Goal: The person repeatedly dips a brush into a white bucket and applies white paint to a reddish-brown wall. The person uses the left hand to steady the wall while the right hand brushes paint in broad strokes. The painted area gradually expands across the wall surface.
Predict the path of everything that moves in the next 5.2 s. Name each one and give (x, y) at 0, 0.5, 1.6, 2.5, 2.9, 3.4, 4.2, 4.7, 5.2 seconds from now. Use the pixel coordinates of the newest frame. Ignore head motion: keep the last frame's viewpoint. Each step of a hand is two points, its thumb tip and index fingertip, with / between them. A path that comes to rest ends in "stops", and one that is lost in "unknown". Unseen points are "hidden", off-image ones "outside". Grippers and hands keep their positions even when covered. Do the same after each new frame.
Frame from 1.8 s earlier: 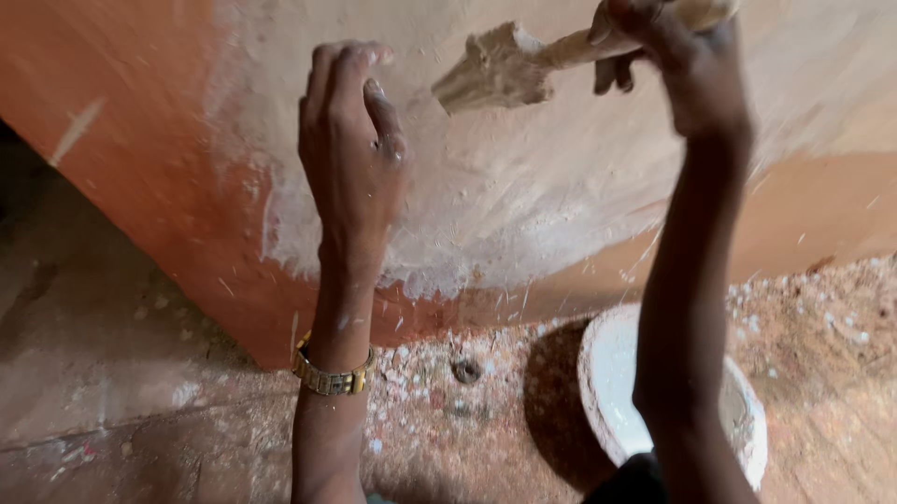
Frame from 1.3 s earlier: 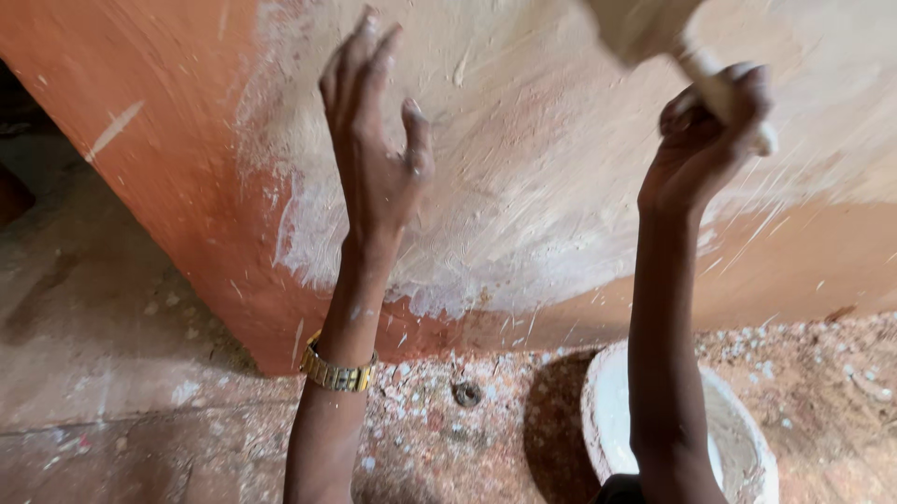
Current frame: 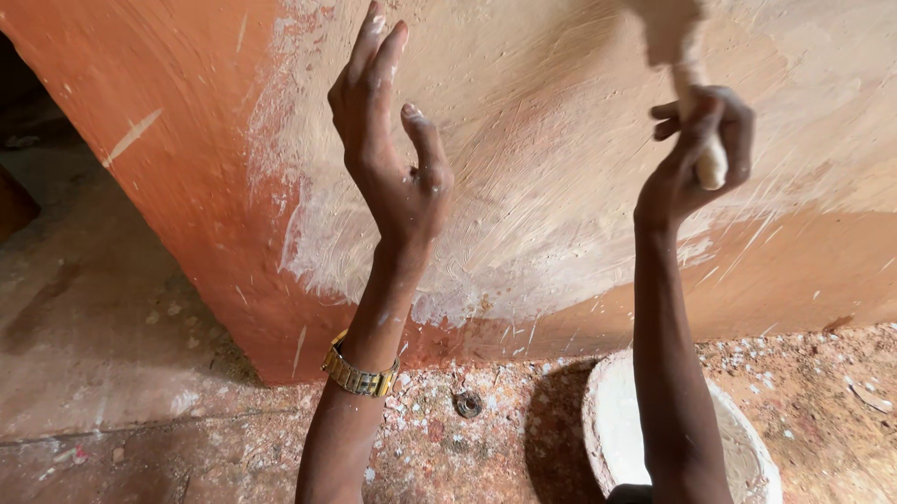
paint-covered flat paintbrush: (684, 63) (516, 84) (487, 155) (559, 101) (509, 117) (769, 79) (489, 151) (747, 112) (445, 226)
left hand: (406, 110)/(398, 41) (360, 98)/(329, 35) (391, 86)/(368, 24) (407, 97)/(404, 50) (387, 99)/(371, 55) (402, 97)/(408, 67) (351, 103)/(363, 70) (415, 97)/(423, 71) (394, 95)/(375, 54)
right hand: (711, 103)/(697, 98) (522, 132)/(517, 135) (501, 201)/(493, 191) (555, 141)/(547, 141) (550, 160)/(522, 157) (787, 116)/(773, 100) (502, 174)/(498, 184) (749, 127)/(741, 117) (443, 269)/(442, 259)

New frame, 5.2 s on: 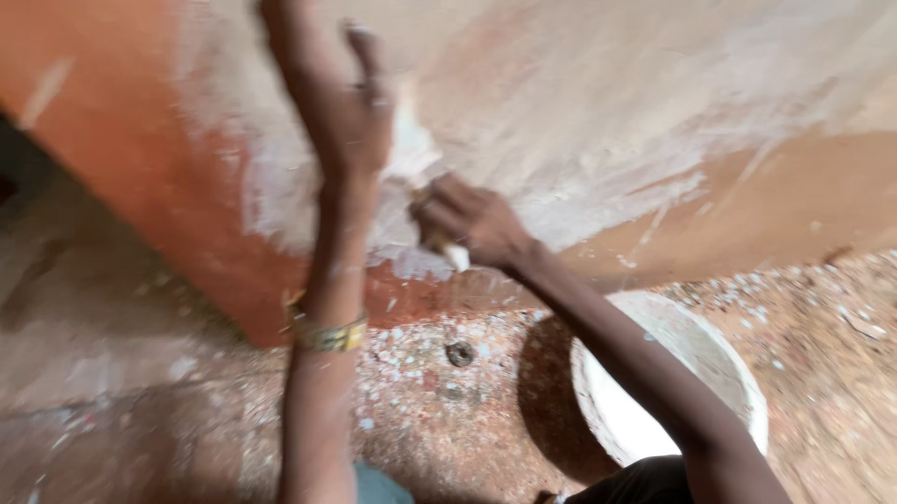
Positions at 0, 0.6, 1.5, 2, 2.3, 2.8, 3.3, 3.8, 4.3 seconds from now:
paint-covered flat paintbrush: (418, 175) (722, 348) (638, 203) (616, 9) outside outside (421, 127) outside (374, 95)
left hand: (339, 26)/outside (578, 255)/(597, 224) (438, 57)/(387, 17) (351, 56)/(305, 20) (292, 3)/outside (283, 6)/outside (241, 11)/outside (279, 22)/outside (217, 49)/(218, 22)
right hand: (419, 221)/(417, 211) (729, 349)/(720, 351) (670, 185)/(659, 204) outside/(670, 19) outside/(623, 13) (721, 60)/(706, 28) (439, 171)/(449, 172) (695, 60)/(701, 26) (414, 152)/(402, 138)

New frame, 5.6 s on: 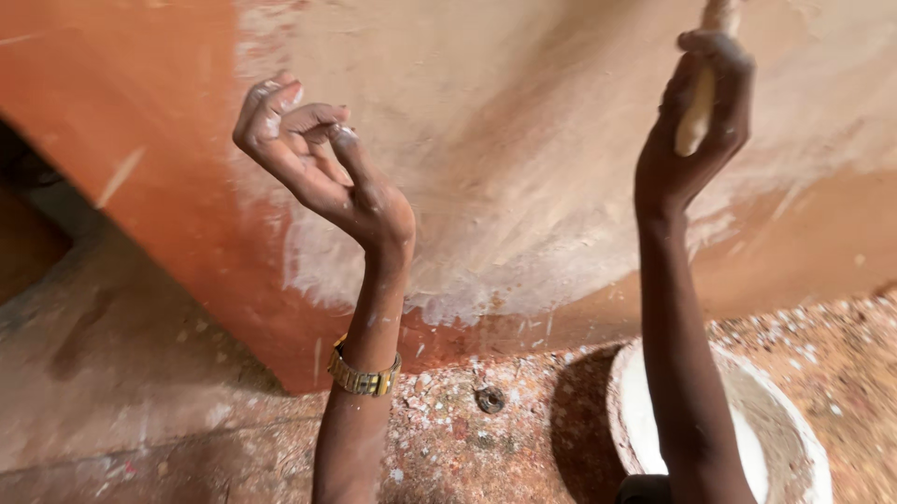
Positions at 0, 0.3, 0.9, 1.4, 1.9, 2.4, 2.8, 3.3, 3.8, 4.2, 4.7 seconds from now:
paint-covered flat paintbrush: (719, 28) (819, 232) (712, 470) (669, 217) (666, 53) (568, 118) (503, 262) (770, 83) (474, 245) (761, 79) (476, 228)
left hand: (334, 121)/(299, 94) (601, 315)/(625, 305) (669, 458)/(645, 441) (575, 136)/(592, 122) (497, 96)/(504, 82) (471, 111)/(484, 98) (478, 131)/(493, 115) (476, 116)/(471, 91) (431, 110)/(415, 78) (436, 130)/(427, 84) (427, 131)/(420, 85)
right hand: (692, 64)/(692, 45) (825, 275)/(812, 273) (736, 479)/(736, 471) (708, 191)/(688, 209) (777, 57)/(732, 60) (579, 178)/(575, 181) (500, 275)/(491, 265) (772, 164)/(755, 117) (487, 275)/(490, 273) (806, 133)/(779, 104) (479, 259)/(482, 256)

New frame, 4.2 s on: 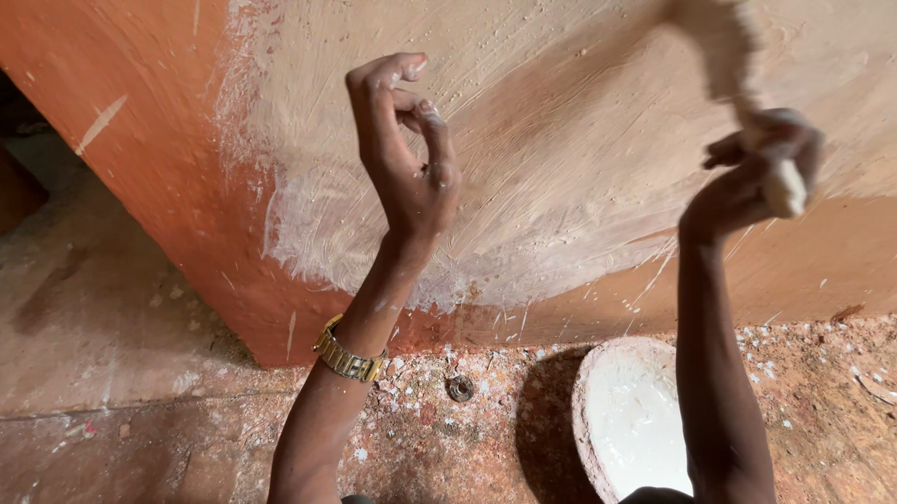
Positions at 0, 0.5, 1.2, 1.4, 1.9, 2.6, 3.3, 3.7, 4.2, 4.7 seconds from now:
paint-covered flat paintbrush: (743, 95) (460, 215) (820, 127) (788, 305) outside (564, 141) (477, 214) (541, 188) (623, 116) (563, 124)
left hand: (425, 110)/(419, 63) (416, 110)/(412, 62) (475, 151)/(489, 118) (595, 274)/(617, 254) (665, 423)/(669, 412) (435, 26)/(452, 4) (299, 96)/(321, 97) (265, 86)/(289, 81) (306, 93)/(323, 88) (359, 94)/(286, 37)
right hand: (779, 151)/(758, 122) (460, 246)/(464, 244) (858, 158)/(830, 150) (816, 340)/(798, 340) (685, 503)/(677, 499) (626, 150)/(594, 158) (484, 273)/(480, 261) (569, 236)/(557, 224) (609, 170)/(606, 163) (624, 170)/(577, 163)

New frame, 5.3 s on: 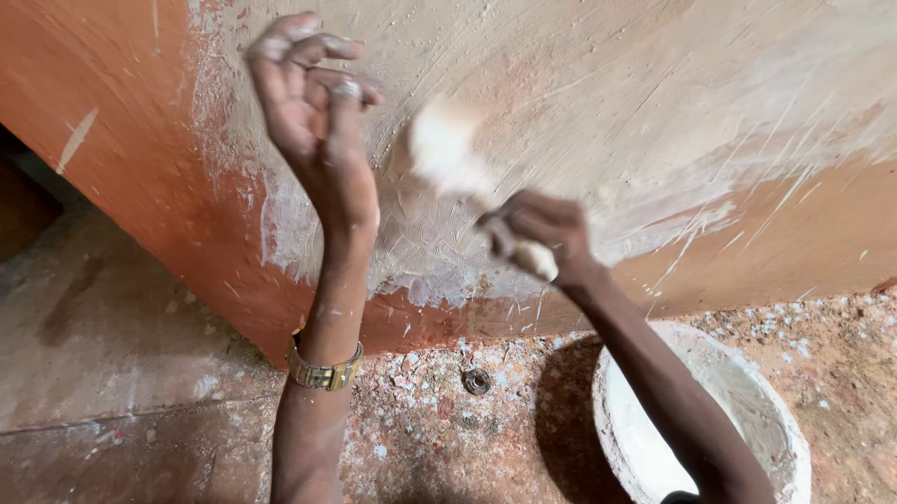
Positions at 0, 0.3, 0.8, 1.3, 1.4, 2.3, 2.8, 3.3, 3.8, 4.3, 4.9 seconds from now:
paint-covered flat paintbrush: (479, 193) (529, 165) (678, 87) (515, 165) (654, 97) (476, 188) (647, 79) (515, 168) (842, 280) (686, 465) (733, 220)
left hand: (342, 80)/(303, 25) (307, 82)/(277, 32) (319, 88)/(297, 38) (314, 74)/(322, 39) (329, 79)/(317, 29) (300, 89)/(288, 45) (312, 96)/(316, 67) (369, 86)/(376, 62) (637, 324)/(657, 289) (654, 453)/(685, 437) (584, 120)/(592, 96)
right hand: (486, 227)/(482, 224) (581, 175)/(555, 173) (676, 137)/(669, 123) (554, 211)/(542, 207) (681, 161)/(643, 152) (486, 229)/(491, 236) (645, 156)/(638, 121) (525, 212)/(527, 214) (846, 312)/(838, 306) (694, 478)/(697, 466) (767, 204)/(749, 228)

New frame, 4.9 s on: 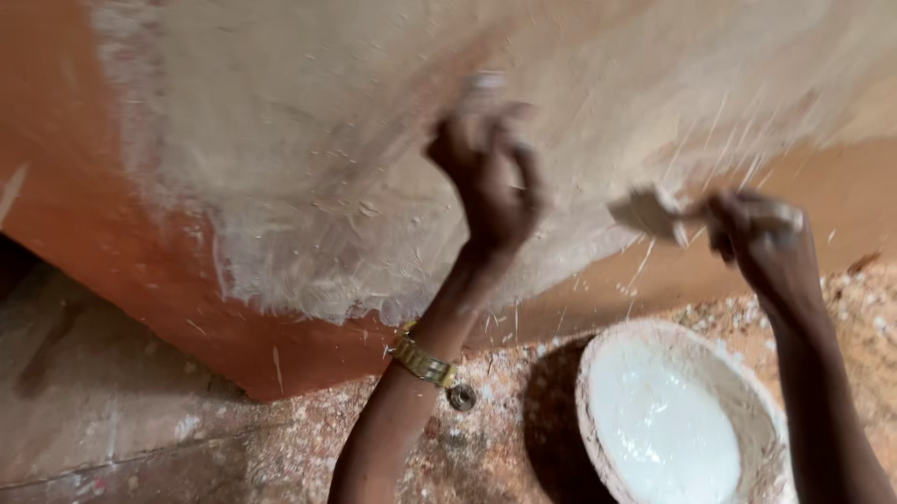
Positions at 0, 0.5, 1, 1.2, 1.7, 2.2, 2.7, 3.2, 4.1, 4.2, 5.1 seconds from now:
paint-covered flat paintbrush: (690, 216) (611, 68) (542, 122) (430, 235) (624, 72) (444, 194) (599, 91) (579, 135) (649, 93) (552, 136) (645, 91)
left hand: (522, 133)/(527, 108) (432, 129)/(431, 107) (369, 150)/(338, 102) (359, 152)/(335, 101) (369, 154)/(357, 85) (333, 156)/(318, 94) (356, 163)/(361, 91) (372, 157)/(386, 99) (369, 162)/(384, 117) (364, 160)/(379, 116) (361, 166)/(369, 130)
right hand: (719, 197)/(707, 222) (695, 57)/(665, 71) (553, 194)/(576, 186) (455, 258)/(447, 262) (679, 95)/(662, 101) (463, 222)/(464, 219) (641, 113)/(627, 116) (568, 181)/(574, 183) (650, 155)/(625, 144) (553, 205)/(544, 188) (663, 147)/(640, 146)

